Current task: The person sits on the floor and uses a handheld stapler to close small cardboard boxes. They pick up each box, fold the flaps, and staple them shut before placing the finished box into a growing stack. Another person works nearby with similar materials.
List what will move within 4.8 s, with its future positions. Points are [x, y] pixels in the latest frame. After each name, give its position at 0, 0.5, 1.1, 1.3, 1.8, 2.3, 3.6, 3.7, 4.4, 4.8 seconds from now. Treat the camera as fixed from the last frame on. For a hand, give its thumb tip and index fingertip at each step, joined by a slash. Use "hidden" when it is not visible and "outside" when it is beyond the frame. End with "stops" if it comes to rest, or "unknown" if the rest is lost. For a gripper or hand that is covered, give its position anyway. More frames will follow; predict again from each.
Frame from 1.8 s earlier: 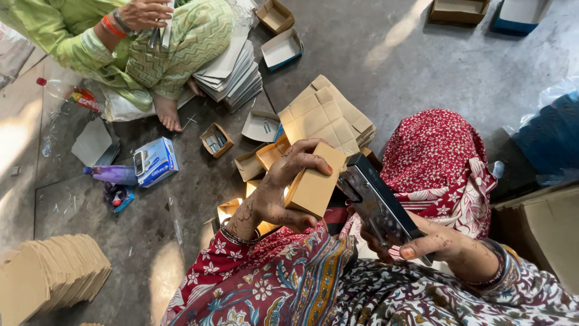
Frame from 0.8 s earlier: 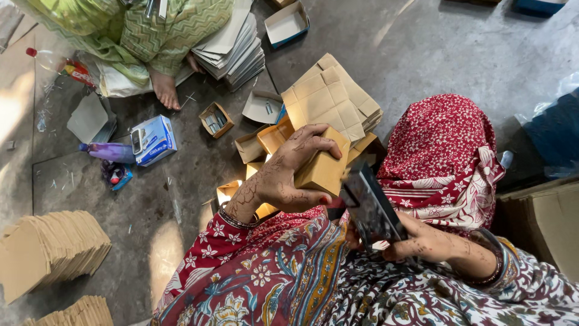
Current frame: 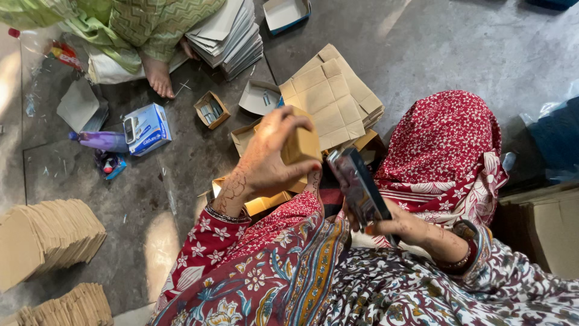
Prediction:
black and chrome plier stapler: [358, 188] [358, 93] [326, 95] [323, 116] [326, 102] [335, 67] [335, 67] [335, 67] [388, 109] [410, 164]
small brown cardboard box: [300, 145] [272, 190] stops
brown cardboard box blank: [323, 101] [310, 115] [258, 83] [241, 56] [339, 136] [347, 148] [327, 152] [313, 146] [311, 136] [333, 135]
left hand: [316, 174]/[308, 132] [305, 158]/[296, 143] [248, 93]/[230, 78] [229, 78]/[215, 51] [297, 110]/[298, 85] [314, 107]/[330, 111] [290, 119]/[320, 103] [270, 115]/[303, 94] [304, 177]/[317, 119] [327, 192]/[335, 133]
right hand: [373, 233]/[347, 205] [352, 124]/[352, 109] [341, 129]/[350, 114] [344, 133]/[348, 105] [387, 90]/[387, 63] [372, 114]/[367, 93] [355, 94]/[352, 80] [348, 96]/[354, 78] [400, 154]/[371, 141] [412, 221]/[365, 202]

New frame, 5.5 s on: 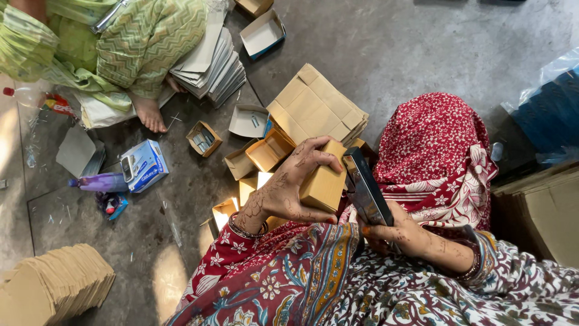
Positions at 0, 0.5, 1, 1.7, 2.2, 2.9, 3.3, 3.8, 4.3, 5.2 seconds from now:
black and chrome plier stapler: [366, 190] [363, 218] [356, 200] [337, 153] [323, 119] [323, 119] [323, 119] [323, 119] [327, 119] [391, 194]
brown cardboard box blank: [323, 178] [327, 176] [312, 151] [318, 122] [344, 181] [324, 171] [325, 183] [322, 186] [305, 177] [308, 168]
left hand: [332, 221]/[338, 168] [330, 219]/[335, 165] [330, 190]/[315, 137] [299, 165]/[244, 99] [315, 169]/[337, 147] [297, 153]/[302, 122] [320, 151]/[322, 128] [292, 151]/[325, 151] [260, 152]/[297, 122] [320, 221]/[317, 158]
right hand: [367, 232]/[365, 224] [385, 263]/[363, 241] [369, 237]/[347, 207] [365, 113]/[350, 112] [360, 155]/[341, 150] [343, 165]/[333, 129] [337, 152]/[340, 144] [322, 140]/[324, 131] [339, 146]/[337, 108] [424, 234]/[368, 214]

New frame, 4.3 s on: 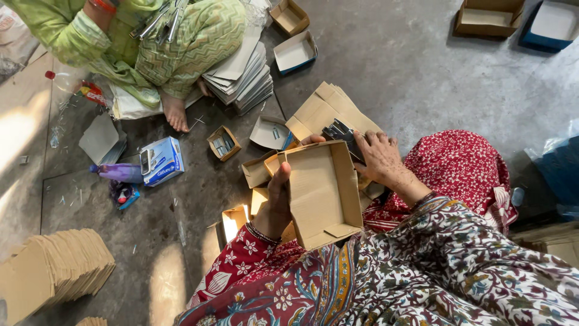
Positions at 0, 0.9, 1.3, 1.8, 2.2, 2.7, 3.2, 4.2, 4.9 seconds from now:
black and chrome plier stapler: [346, 139] [408, 219] [398, 217] [381, 220] [380, 245] [383, 244] [378, 244] [339, 109] [369, 104]
brown cardboard box blank: [322, 193] [328, 186] [337, 195] [340, 202] [340, 196] [340, 198] [341, 199] [307, 202] [307, 202]
brown cardboard box blank: [326, 112] [326, 112] [326, 112] [326, 112] [326, 112] [326, 112] [326, 112] [314, 125] [316, 116]
left hand: [285, 165]/[321, 140] [336, 238]/[339, 176] [347, 243]/[353, 185] [346, 243]/[355, 192] [344, 238]/[351, 188] [345, 241]/[353, 190] [346, 240]/[355, 192] [321, 167]/[312, 153] [299, 147]/[286, 137]
right hand: [355, 166]/[357, 129] [439, 262]/[382, 237] [421, 264]/[380, 236] [381, 267]/[371, 249] [401, 301]/[365, 255] [405, 291]/[373, 266] [377, 282]/[378, 272] [343, 136]/[345, 121] [366, 131]/[352, 114]

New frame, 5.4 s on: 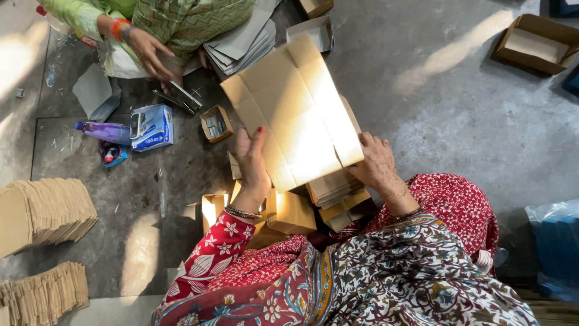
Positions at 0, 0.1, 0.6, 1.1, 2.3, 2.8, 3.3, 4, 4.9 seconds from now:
black and chrome plier stapler: hidden hidden hidden [310, 146] [341, 147] [362, 191] [369, 278] [348, 272] [337, 235]
brown cardboard box blank: [291, 113] [313, 123] [344, 186] [319, 206] [297, 235] [284, 224] [310, 228] [313, 230] [298, 187]
left hand: [262, 129]/[260, 118] [278, 137]/[277, 124] [303, 155]/[306, 143] [305, 167]/[314, 168] [281, 209]/[309, 176] [278, 248]/[294, 184] [317, 267]/[325, 212] [318, 266]/[329, 216] [322, 215]/[297, 166]
right hand: [352, 167]/[354, 135] [347, 157]/[352, 135] [377, 143]/[373, 136] [345, 173]/[341, 154] [358, 167]/[363, 130] [376, 217]/[360, 189] [378, 315]/[350, 267] [350, 302]/[335, 267] [342, 246]/[346, 207]

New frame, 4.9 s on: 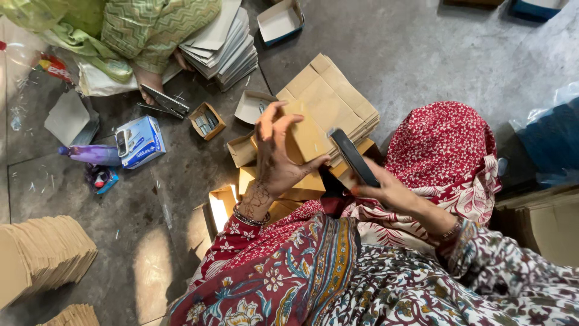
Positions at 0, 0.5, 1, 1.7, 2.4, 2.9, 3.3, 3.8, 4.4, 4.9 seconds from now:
black and chrome plier stapler: [354, 160] [348, 143] [339, 115] [339, 115] [339, 115] [339, 115] [339, 115] [345, 119] [392, 193] [384, 192]
brown cardboard box blank: [306, 134] [331, 118] [355, 130] [334, 161] [329, 171] [332, 178] [324, 179] [310, 176] [309, 161] [322, 169]
left hand: [331, 160]/[300, 115] [319, 170]/[272, 109] [320, 170]/[306, 107] [311, 148]/[327, 127] [306, 149]/[313, 118] [311, 141]/[328, 130] [298, 150]/[327, 135] [285, 174]/[304, 135] [317, 210]/[318, 154] [335, 215]/[334, 164]
right hand: [354, 193]/[348, 159] [378, 107]/[359, 111] [399, 113]/[389, 104] [381, 140]/[357, 125] [355, 144]/[347, 131] [350, 139]/[358, 136] [352, 119]/[346, 109] [354, 140]/[367, 112] [420, 228]/[370, 209] [400, 233]/[366, 211]

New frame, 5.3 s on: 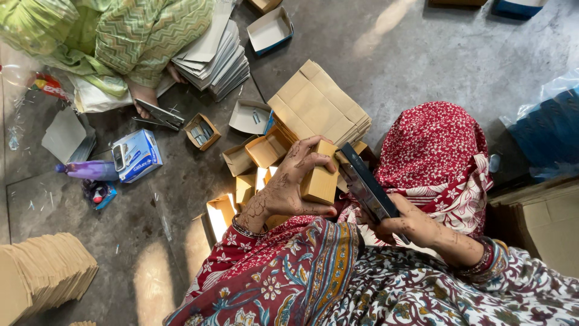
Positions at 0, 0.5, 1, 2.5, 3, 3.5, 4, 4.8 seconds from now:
black and chrome plier stapler: [367, 188] [360, 213] [357, 200] [355, 88] [355, 109] [357, 101] [359, 88] [359, 88]
brown cardboard box blank: [320, 174] [322, 170] [315, 158] [330, 201] [330, 201] [330, 201] hidden hidden
brown cardboard box blank: [317, 103] [317, 103] [317, 103] [302, 110] [286, 88] [344, 132] [343, 163] [352, 174]
left hand: [333, 215]/[332, 166] [330, 209]/[329, 162] [332, 191]/[321, 151] [282, 130]/[258, 118] [256, 117]/[258, 110] [313, 137]/[314, 130] [302, 130]/[313, 122] [329, 126]/[333, 96]
right hand: [381, 232]/[365, 222] [389, 263]/[358, 237] [378, 246]/[347, 218] [359, 122]/[339, 105] [348, 129]/[340, 95] [374, 104]/[377, 76] [368, 124]/[358, 112] [349, 120]/[352, 112]

